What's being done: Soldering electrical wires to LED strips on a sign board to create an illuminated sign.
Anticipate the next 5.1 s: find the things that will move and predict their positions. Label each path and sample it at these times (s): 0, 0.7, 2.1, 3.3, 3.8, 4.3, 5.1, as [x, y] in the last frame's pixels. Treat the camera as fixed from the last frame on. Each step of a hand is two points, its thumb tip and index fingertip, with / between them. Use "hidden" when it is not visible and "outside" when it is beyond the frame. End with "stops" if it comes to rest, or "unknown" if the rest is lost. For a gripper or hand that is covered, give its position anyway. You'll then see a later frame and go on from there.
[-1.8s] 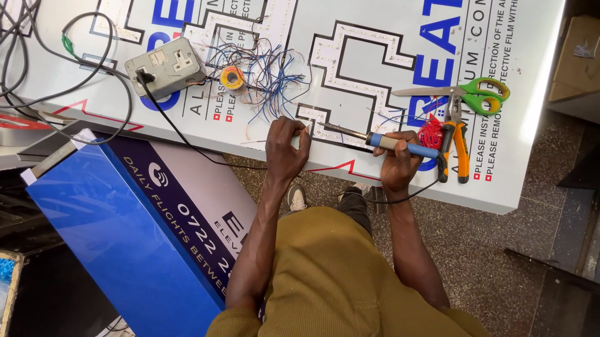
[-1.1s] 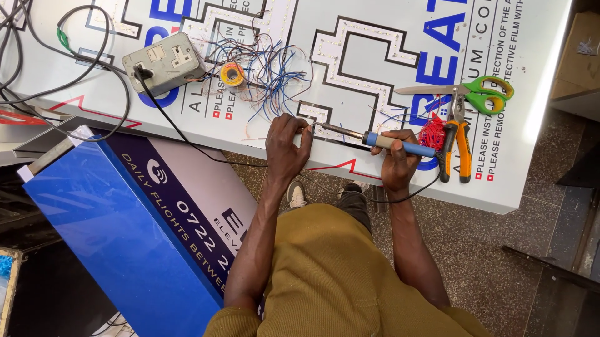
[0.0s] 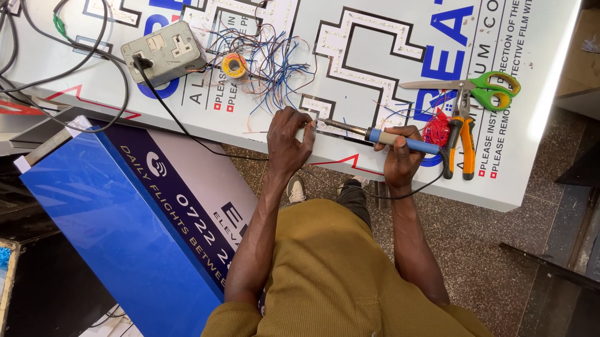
blue-handled soldering iron: [377, 136] [375, 135] [387, 130] [405, 122] [477, 135] [467, 118] [381, 112]
left hand: [311, 122]/[311, 124] [308, 123]/[308, 125] [280, 91]/[284, 87] [331, 90]/[339, 88] [440, 102]/[438, 93] [440, 34]/[443, 31] [304, 109]/[299, 105]
right hand: [402, 138]/[389, 133] [400, 137]/[388, 132] [418, 134]/[401, 126] [427, 142]/[416, 120] [481, 166]/[487, 143] [459, 146]/[468, 125] [400, 129]/[393, 108]

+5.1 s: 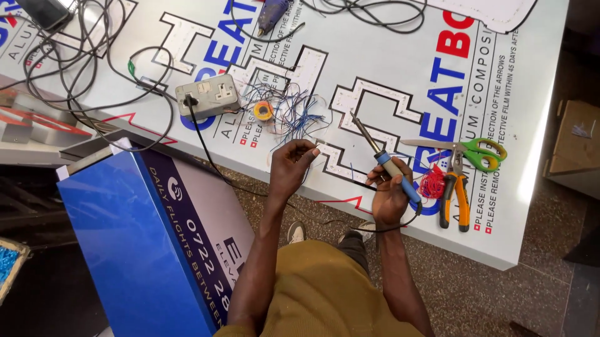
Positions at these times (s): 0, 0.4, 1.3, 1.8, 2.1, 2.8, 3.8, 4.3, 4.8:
blue-handled soldering iron: [384, 160] [384, 169] [377, 186] [376, 185] [375, 185] [373, 184] [382, 179] [383, 179] [402, 186]
short blue wire: [320, 164] [322, 174] [314, 197] [315, 199] [315, 198] [315, 199] hidden hidden hidden
left hand: [318, 149]/[314, 146] [317, 150]/[314, 145] [318, 162]/[317, 164] [320, 164]/[318, 165] [320, 165]/[318, 167] [319, 165]/[317, 167] [307, 117]/[304, 117] [320, 123]/[320, 125] [323, 124]/[324, 124]
right hand: [401, 176]/[394, 158] [405, 183]/[397, 168] [400, 189]/[388, 185] [397, 188]/[386, 185] [397, 187]/[385, 184] [395, 187]/[383, 184] [407, 184]/[394, 179] [410, 184]/[393, 177] [433, 197]/[415, 185]

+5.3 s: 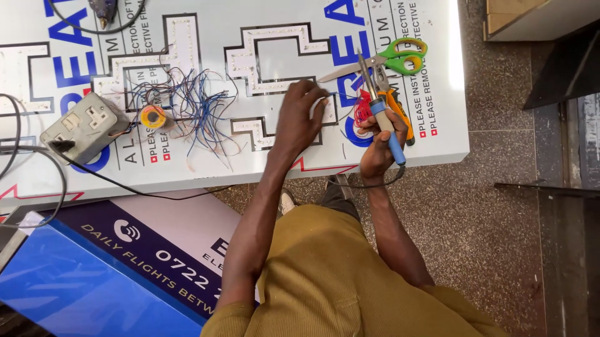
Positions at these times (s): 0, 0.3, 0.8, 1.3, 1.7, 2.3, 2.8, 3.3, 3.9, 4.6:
blue-handled soldering iron: [379, 109] [383, 108] [351, 126] [314, 136] [313, 135] [328, 119] [325, 119] [325, 119] [322, 110] [327, 118]
yellow solder spool: [153, 117] [153, 117] [153, 117] [153, 117] [153, 117] [182, 134] [180, 130] stops
left hand: [324, 101]/[328, 96] [350, 95]/[352, 98] [228, 126]/[231, 123] [237, 154]/[241, 143] [251, 149]/[252, 144] [277, 135]/[281, 133] [245, 122]/[252, 121] [258, 118]/[254, 99] [239, 125]/[239, 123] [247, 125]/[250, 120]
right hand: [390, 133]/[389, 112] [392, 134]/[393, 111] [373, 140]/[362, 122] [338, 135]/[323, 130] [337, 134]/[322, 127] [355, 131]/[342, 115] [351, 130]/[338, 114] [349, 130]/[336, 114] [349, 118]/[335, 103] [359, 121]/[339, 113]

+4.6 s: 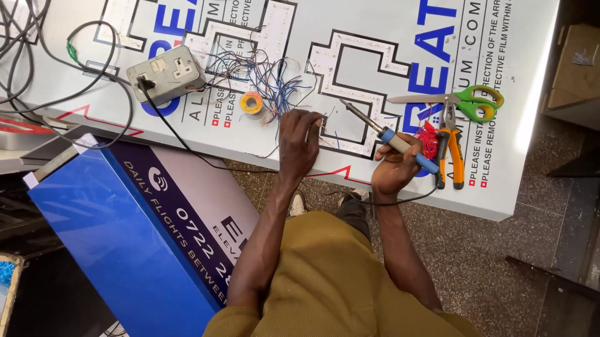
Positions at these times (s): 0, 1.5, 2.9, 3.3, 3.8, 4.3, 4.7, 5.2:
blue-handled soldering iron: [389, 137] [389, 139] [388, 137] [409, 144] [539, 204] [543, 244] [522, 191] [484, 161]
left hand: [318, 119]/[322, 116] [323, 107]/[327, 109] [285, 102]/[288, 100] [323, 118]/[326, 110] [391, 135]/[396, 134] [444, 156]/[447, 154] [428, 133]/[429, 132] [418, 140]/[418, 127]
right hand: [420, 150]/[401, 136] [426, 151]/[403, 138] [425, 148]/[402, 135] [443, 158]/[421, 143] [549, 235]/[546, 215] [536, 258]/[539, 256] [514, 209]/[521, 202] [458, 179]/[467, 166]

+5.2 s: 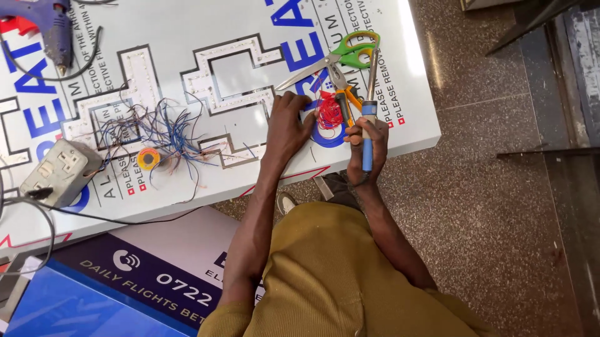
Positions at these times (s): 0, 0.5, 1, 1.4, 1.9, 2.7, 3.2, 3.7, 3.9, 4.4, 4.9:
blue-handled soldering iron: [369, 110] [357, 110] [281, 113] [266, 123] [217, 165] [221, 171] [228, 164] [256, 128] [276, 124] [291, 122] [291, 125]
thin reddish wire piece: hidden [281, 132] [251, 169] [230, 182] [217, 213] [229, 203] [228, 199] [217, 172] [210, 165] [215, 135] [217, 133]
left hand: [316, 114]/[310, 103] [280, 129]/[279, 127] [242, 178]/[241, 176] [210, 203]/[212, 200] [189, 223]/[184, 208] [232, 204]/[227, 208] [223, 208]/[224, 199] [220, 174]/[218, 175] [209, 166]/[208, 168] [212, 136]/[213, 139] [211, 136]/[213, 139]
right hand: [356, 137]/[360, 121] [341, 142]/[341, 124] [266, 147]/[279, 131] [254, 156]/[271, 134] [223, 201]/[225, 188] [232, 199]/[227, 193] [239, 193]/[236, 186] [277, 148]/[262, 126] [306, 135]/[288, 106] [320, 121]/[303, 113] [323, 121]/[305, 117]

